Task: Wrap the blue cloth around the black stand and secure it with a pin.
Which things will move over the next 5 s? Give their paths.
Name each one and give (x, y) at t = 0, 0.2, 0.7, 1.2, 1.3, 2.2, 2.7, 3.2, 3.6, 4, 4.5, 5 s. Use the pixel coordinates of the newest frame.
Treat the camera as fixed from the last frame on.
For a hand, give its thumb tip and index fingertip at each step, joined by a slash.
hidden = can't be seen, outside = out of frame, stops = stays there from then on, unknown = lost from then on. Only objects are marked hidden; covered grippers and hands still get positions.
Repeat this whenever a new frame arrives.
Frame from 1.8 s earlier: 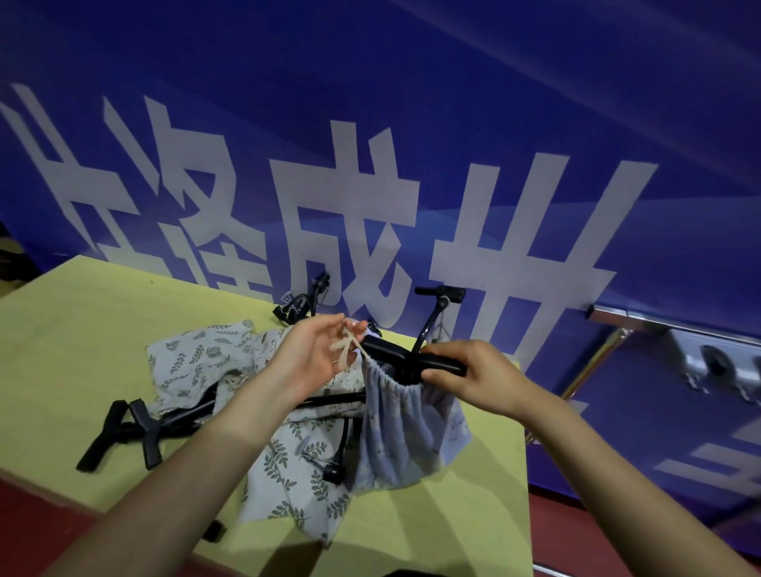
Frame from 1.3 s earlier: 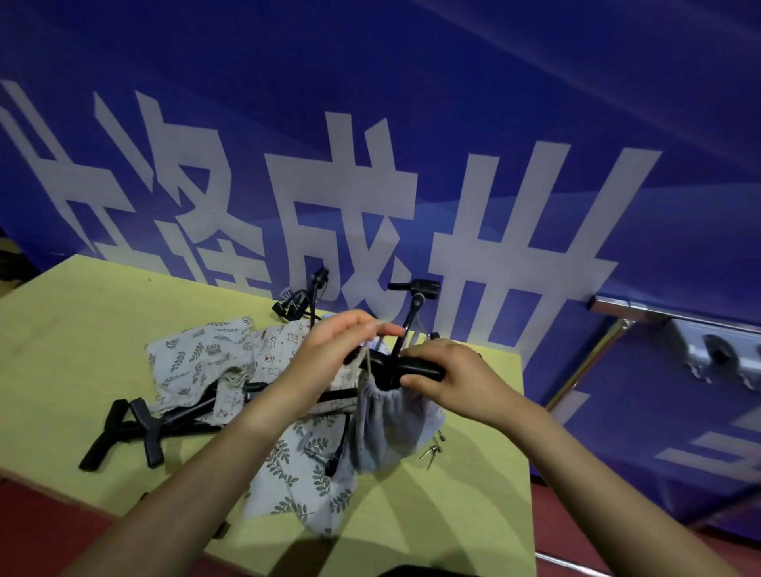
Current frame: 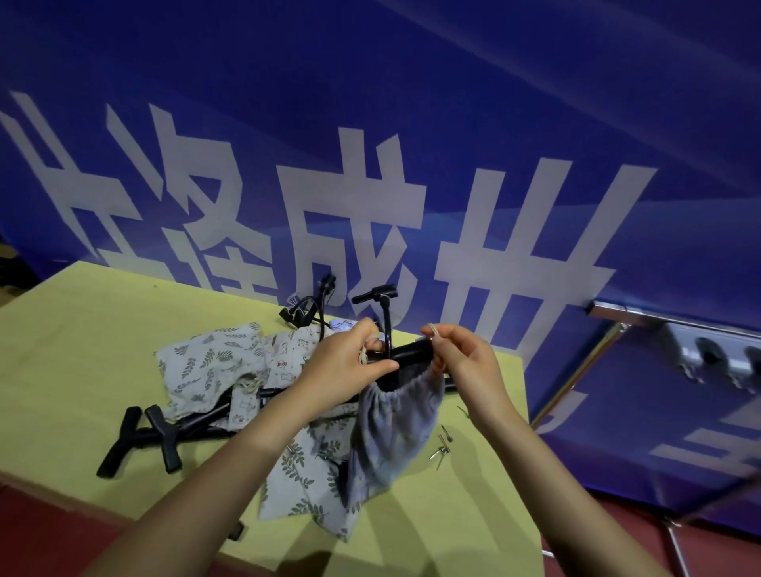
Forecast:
light blue drawstring cloth bag: (392, 431) (379, 441) (364, 456) (361, 446) (364, 444) (415, 410) (548, 390) (653, 413) (646, 432) (627, 447) (625, 438) (618, 432)
black hand pump with T-handle: (390, 363) (378, 363) (360, 381) (371, 374) (369, 380) (412, 340) (578, 328) (669, 371) (674, 391) (658, 419) stops
left hand: (395, 363)/(368, 349) (380, 359)/(357, 347) (356, 376)/(328, 362) (338, 327)/(357, 345) (337, 326)/(361, 340) (409, 294)/(421, 290) (603, 273)/(596, 266) (693, 327)/(676, 324) (684, 346)/(695, 355) (672, 377)/(689, 389) (672, 375)/(681, 389) (658, 368)/(654, 369)
right hand: (435, 334)/(419, 330) (422, 335)/(404, 331) (405, 367)/(384, 352) (398, 356)/(369, 342) (373, 358)/(353, 337) (411, 285)/(407, 292) (606, 269)/(595, 276) (707, 320)/(699, 327) (705, 339)/(709, 348) (691, 379)/(698, 387) (689, 380)/(691, 385) (684, 384)/(680, 386)

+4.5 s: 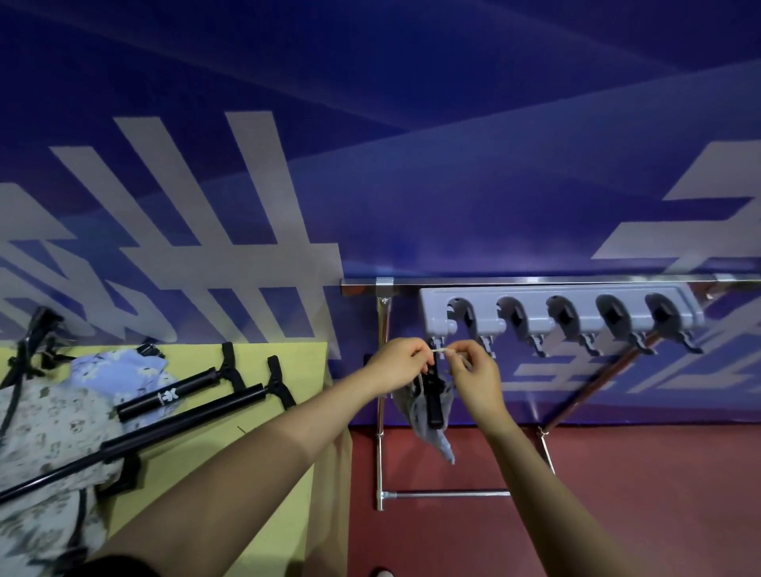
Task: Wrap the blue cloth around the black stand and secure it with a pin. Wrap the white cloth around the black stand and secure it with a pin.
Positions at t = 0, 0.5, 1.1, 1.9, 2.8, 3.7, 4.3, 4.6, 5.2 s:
light blue drawstring cloth bag: (422, 412) (420, 404) (406, 409) stops
black hand pump with T-handle: (433, 390) (443, 386) (429, 375) stops
white leaf-print cloth bag: outside outside outside outside outside (2, 429) (41, 362) (42, 439) (104, 478)
cream animal-print cloth bag: (53, 440) (53, 440) (53, 440) (53, 440) (50, 441) outside outside stops
left hand: (426, 351)/(433, 366) (415, 343)/(421, 342) (320, 370)/(332, 365) outside outside outside outside outside outside
right hand: (447, 351)/(445, 357) (444, 355)/(440, 358) (393, 374)/(389, 383) (95, 474)/(87, 481) (74, 422)/(99, 425) outside outside outside outside

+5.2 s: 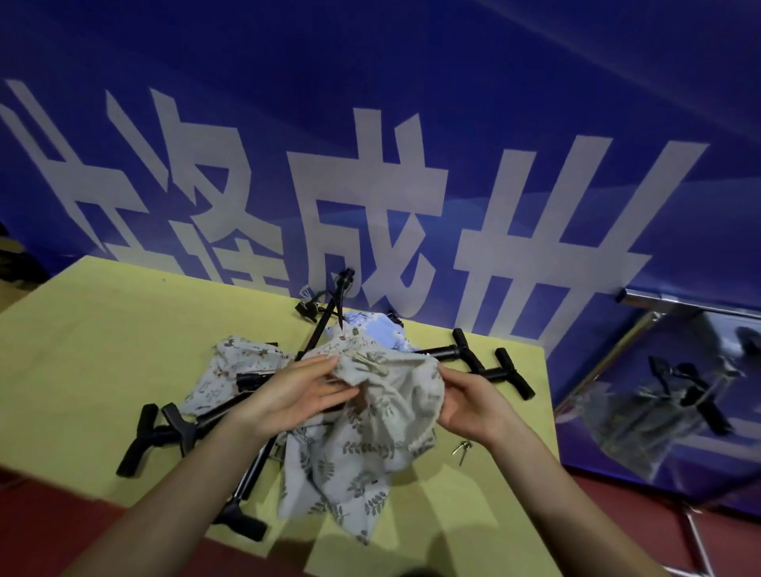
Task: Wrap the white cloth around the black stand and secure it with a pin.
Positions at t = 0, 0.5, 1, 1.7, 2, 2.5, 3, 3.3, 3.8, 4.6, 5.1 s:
white leaf-print cloth bag: (383, 410) (382, 395) (409, 429) (403, 433) (408, 457) (404, 465) (406, 463) (404, 466) (398, 442) (340, 448) (355, 441)
left hand: (341, 363)/(355, 361) (357, 335)/(381, 347) (407, 397)/(403, 405) (400, 380)/(399, 405) (404, 397)/(407, 408) (398, 406)/(401, 414) (396, 406)/(402, 410) (395, 406)/(401, 412) (385, 393)/(391, 396) (315, 403)/(320, 405) (317, 406)/(328, 410)
right hand: (420, 375)/(403, 371) (430, 372)/(409, 377) (442, 371)/(416, 380) (498, 386)/(496, 389) (479, 440)/(482, 444) (469, 442)/(471, 442) (474, 445)/(474, 450) (474, 446)/(470, 451) (436, 416)/(432, 420) (365, 461)/(356, 452) (392, 440)/(389, 451)

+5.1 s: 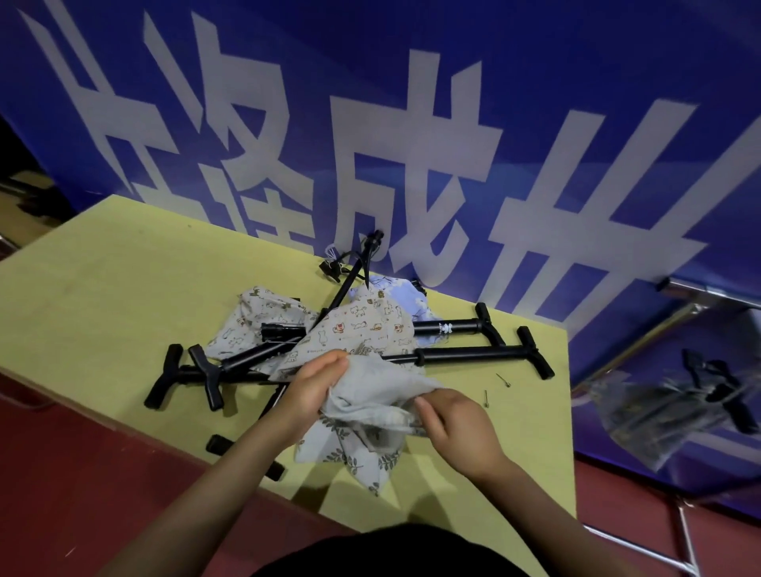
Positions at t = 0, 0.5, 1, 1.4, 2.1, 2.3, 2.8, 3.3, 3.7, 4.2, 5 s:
white leaf-print cloth bag: (375, 399) (412, 370) (400, 421) stops
cream animal-print cloth bag: (360, 331) (360, 331) (360, 331) (360, 331) (359, 332) (356, 326) (361, 337) (363, 311) stops
black hand pump with T-handle: (423, 356) (423, 356) (423, 356) (423, 356) (423, 356) (423, 356) (423, 356) (423, 356) (447, 337) (427, 333) (423, 352)
black hand pump with T-handle: (321, 319) (321, 319) (321, 319) (321, 319) (310, 328) (313, 315) (313, 303) (308, 289) (291, 296) (291, 312) (299, 337)
left hand: (345, 360)/(355, 364) (365, 301)/(382, 305) (338, 351)/(346, 350) (300, 355)/(299, 370) (302, 359)/(305, 349) (307, 349)/(310, 334) (307, 336)/(307, 320) (304, 321)/(302, 308) (292, 324)/(290, 306) (301, 336)/(296, 333) (322, 313)/(323, 303)
right hand: (419, 400)/(412, 411) (455, 319)/(455, 345) (437, 385)/(448, 404) (381, 344)/(382, 338) (355, 338)/(352, 338) (363, 329)/(354, 327) (392, 254)/(389, 262) (389, 251)/(387, 253) (431, 223)/(428, 237) (420, 223)/(420, 240) (440, 320)/(444, 330)

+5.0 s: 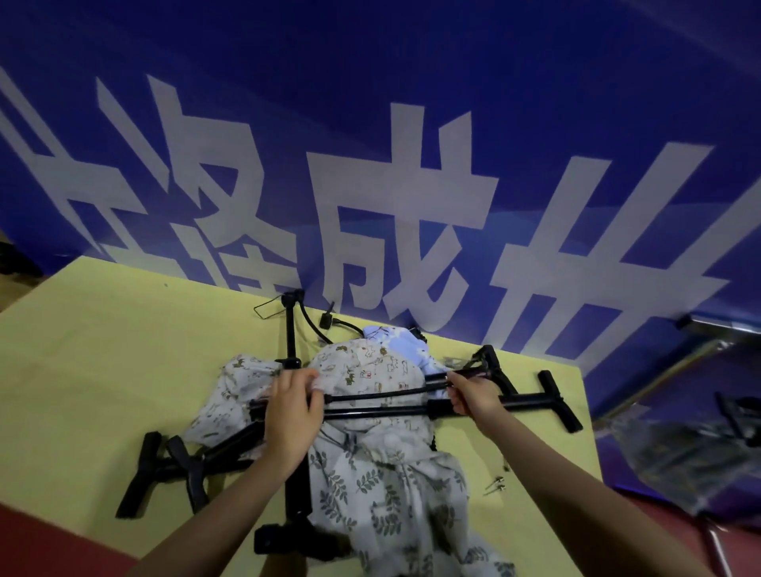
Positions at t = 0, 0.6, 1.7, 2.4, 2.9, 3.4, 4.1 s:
black hand pump with T-handle: (430, 409) (439, 411) (491, 348) (469, 372) (445, 371) (432, 377) (446, 345)
left hand: (316, 389)/(317, 376) (396, 378)/(403, 392) (456, 347)/(463, 368) (420, 371)/(417, 383) (283, 367)/(278, 385) (257, 340)/(266, 353) (311, 327)/(316, 336)
right hand: (448, 379)/(453, 392) (496, 398)/(492, 409) (625, 285)/(587, 281) (616, 313)/(572, 325) (576, 319)/(545, 331) (518, 343)/(512, 353) (499, 309)/(499, 322)

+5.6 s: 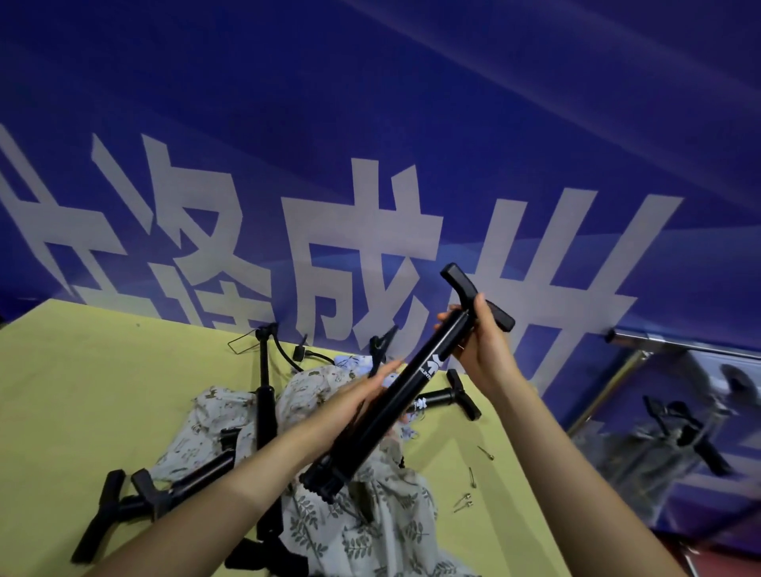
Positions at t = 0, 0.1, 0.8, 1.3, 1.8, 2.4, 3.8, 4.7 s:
black hand pump with T-handle: (395, 399) (399, 405) (384, 412) (397, 402) (371, 412) (375, 407) (422, 412) (440, 441)
left hand: (390, 374)/(409, 362) (376, 354)/(391, 340) (366, 301)/(389, 312) (368, 276)/(390, 282) (357, 276)/(361, 308) (339, 249)/(354, 277) (417, 404)/(428, 435) (370, 414)/(377, 436)
right hand: (476, 298)/(446, 310) (472, 302)/(446, 317) (431, 306)/(393, 322) (395, 291)/(364, 318) (367, 310)/(349, 309) (351, 320)/(338, 308) (492, 321)/(470, 331) (501, 376)/(501, 385)

